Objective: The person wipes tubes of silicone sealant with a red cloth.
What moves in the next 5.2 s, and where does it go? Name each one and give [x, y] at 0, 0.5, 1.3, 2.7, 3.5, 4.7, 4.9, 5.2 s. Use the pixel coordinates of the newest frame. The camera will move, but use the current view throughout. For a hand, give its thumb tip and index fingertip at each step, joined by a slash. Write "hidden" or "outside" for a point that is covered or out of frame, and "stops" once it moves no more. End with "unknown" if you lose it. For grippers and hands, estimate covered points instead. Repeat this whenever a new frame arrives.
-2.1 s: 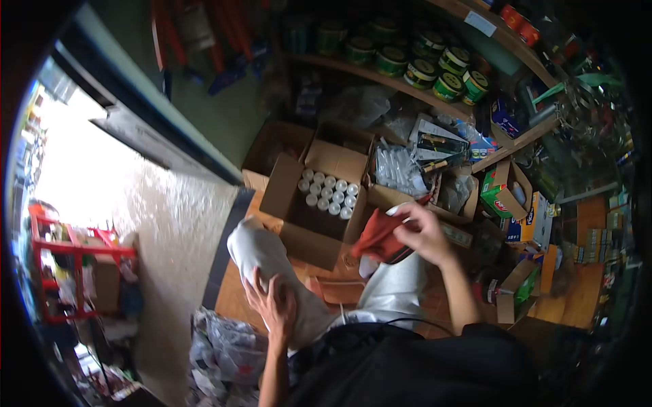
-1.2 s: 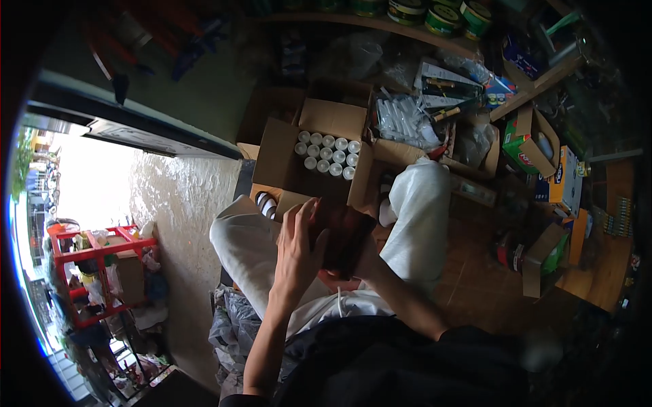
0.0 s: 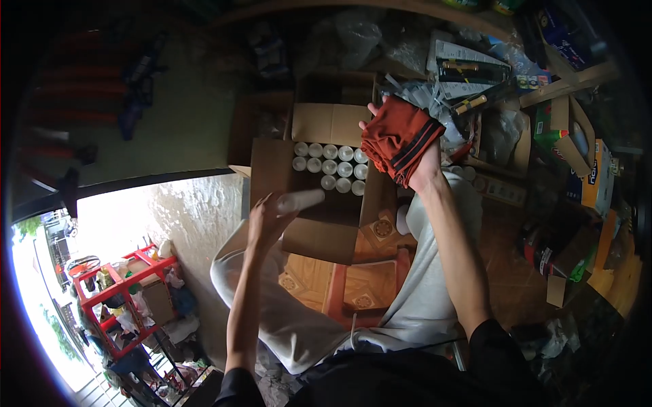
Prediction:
red cloth: [399, 138] [418, 248] [295, 346] [315, 345] [301, 355] [305, 341] [298, 371] [264, 367]
white silicone sealant tube: [300, 200] [266, 378] [291, 301] [312, 296] [304, 301] [309, 322] [290, 312] [300, 362]
left hand: [295, 212]/[284, 195] [203, 339]/[232, 315] [252, 276]/[277, 270] [283, 272]/[306, 259] [276, 280]/[300, 274] [273, 290]/[296, 276] [254, 286]/[269, 273] [265, 327]/[286, 306]
right hand: [420, 112]/[387, 101] [469, 220]/[408, 206] [300, 355]/[284, 336] [313, 350]/[303, 330] [299, 364]/[295, 341] [301, 337]/[290, 317] [301, 376]/[290, 356] [260, 357]/[249, 335]

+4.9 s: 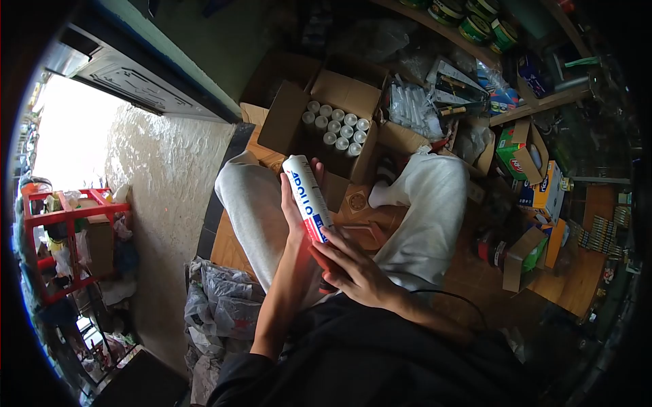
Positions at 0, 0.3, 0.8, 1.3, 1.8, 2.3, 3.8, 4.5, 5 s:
red cloth: [324, 265] [313, 224] [357, 267] [376, 235] [385, 259] [358, 266] [362, 281] [364, 280] [346, 312]
white silicone sealant tube: [310, 209] [324, 256] [302, 235] [377, 269] [347, 235] [323, 243] [322, 241] [339, 274] [322, 239]
left hand: [277, 176]/[302, 161] [297, 204]/[321, 187] [253, 194]/[282, 165] [326, 227]/[350, 190] [308, 201]/[326, 163] [262, 213]/[306, 178] [252, 213]/[288, 171] [278, 232]/[322, 184] [280, 206]/[327, 182]
right hand: [327, 272]/[317, 244] [318, 201]/[315, 170] [348, 288]/[346, 255] [370, 247]/[374, 221] [383, 244]/[369, 235] [342, 292]/[371, 249] [345, 301]/[359, 241] [349, 276]/[354, 204] [334, 318]/[318, 277]

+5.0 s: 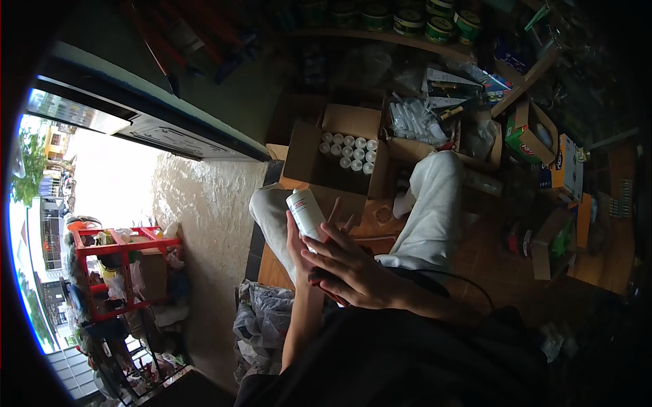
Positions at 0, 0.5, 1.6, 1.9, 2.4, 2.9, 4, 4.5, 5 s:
red cloth: [326, 281] [323, 234] [325, 249] [299, 232] [311, 274] [288, 262] [301, 291] [293, 242] [321, 283]
white silicone sealant tube: [317, 236] [335, 260] [339, 261] [331, 274] [290, 234] [294, 250] [279, 239] [325, 269] [299, 243]
left hand: [285, 216]/[316, 196] [303, 225]/[326, 213] [304, 244]/[322, 222] [287, 254]/[314, 222] [253, 217]/[276, 192] [262, 238]/[292, 211] [253, 223]/[273, 206] [269, 242]/[297, 212] [270, 219]/[298, 202]
right hand: [318, 286]/[303, 255] [331, 210]/[323, 180] [325, 249]/[316, 211] [298, 238]/[293, 195] [316, 293]/[304, 252] [288, 262]/[270, 219] [300, 303]/[284, 279] [291, 248]/[279, 222] [310, 313]/[297, 296]

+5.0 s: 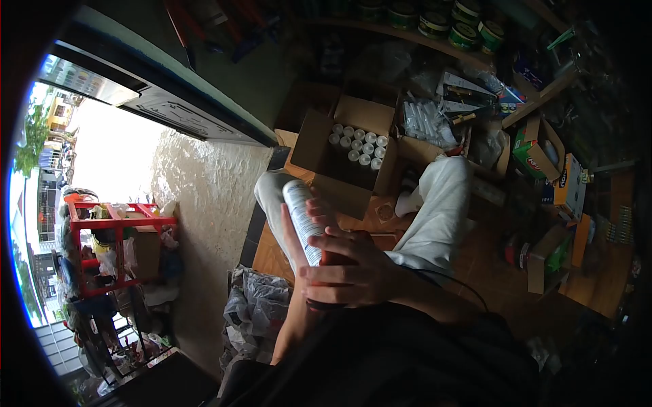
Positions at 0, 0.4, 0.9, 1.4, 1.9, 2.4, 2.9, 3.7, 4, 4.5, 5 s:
red cloth: [334, 275] [378, 236] [408, 283] [359, 265] [396, 224] [395, 214] [420, 198] [434, 183] [430, 183] [434, 184] [434, 175]
white silicone sealant tube: [309, 232] [288, 236] [345, 266] [329, 275] [352, 248] [372, 224] [390, 202] [428, 184] hidden hidden hidden
left hand: [280, 204]/[311, 190] [255, 225]/[260, 191] [352, 279]/[342, 240] [347, 280]/[335, 256] [355, 230]/[342, 218] [354, 219]/[349, 196] [378, 211]/[380, 181] [297, 225]/[292, 213] stops
right hand: [319, 305]/[308, 287] [369, 246]/[363, 212] [404, 308]/[367, 274] [350, 263]/[340, 231] [392, 226]/[413, 227] [393, 225]/[398, 217] [418, 202]/[419, 207] [433, 187]/[440, 183] [424, 173]/[430, 181] [432, 173]/[437, 179] [433, 156]/[439, 164]

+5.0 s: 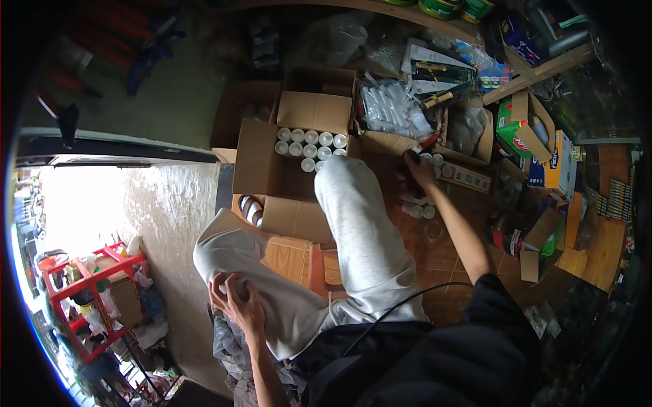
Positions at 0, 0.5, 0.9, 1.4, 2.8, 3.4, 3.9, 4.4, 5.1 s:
red cloth: [410, 177] [362, 135] [324, 201] [306, 186] [276, 162] [287, 175] [279, 186] [284, 178] [285, 174]
left hand: [247, 288]/[237, 279] [246, 292]/[238, 283] [247, 294]/[238, 287] [282, 207]/[278, 199] [251, 171]/[254, 170] [272, 195]/[267, 184] [243, 171]/[250, 170] [269, 176]/[271, 170] [259, 168]/[268, 171]
right hand: [406, 154]/[414, 161] [394, 105]/[383, 100] [319, 171]/[316, 176] [305, 181]/[313, 169] [304, 156]/[309, 156] [317, 173]/[312, 162] [304, 157]/[302, 147] [302, 166]/[309, 151] [289, 176]/[287, 166]

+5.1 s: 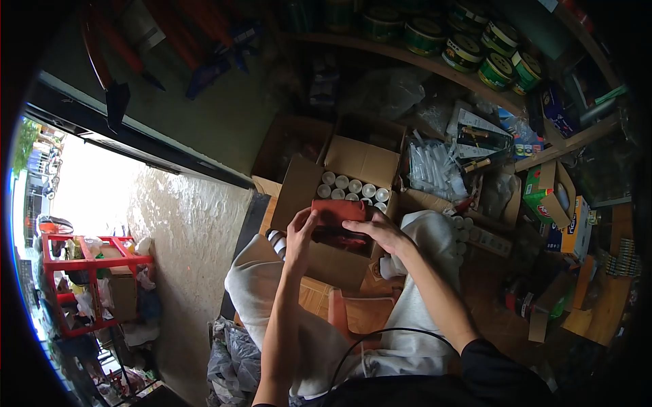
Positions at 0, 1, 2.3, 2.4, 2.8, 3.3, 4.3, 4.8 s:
red cloth: [339, 223] [345, 231] [399, 188] [417, 179] [431, 178] [424, 179] [412, 192] [438, 292]
white silicone sealant tube: [324, 191] [324, 191] [324, 191] [324, 191] [324, 191] [324, 190] [303, 215] [315, 329]
left hand: [314, 212]/[320, 216] [323, 215]/[322, 218] [381, 180]/[374, 155] [359, 161]/[353, 146] [348, 223]/[347, 208] [329, 203]/[325, 187] [277, 241]/[262, 214] [287, 336]/[332, 328]
right hand: [345, 226]/[342, 215] [369, 204]/[338, 213] [427, 174]/[395, 168] [450, 171]/[418, 159] [458, 174]/[434, 161] [452, 173]/[429, 163] [438, 182]/[416, 173] [471, 280]/[446, 266]

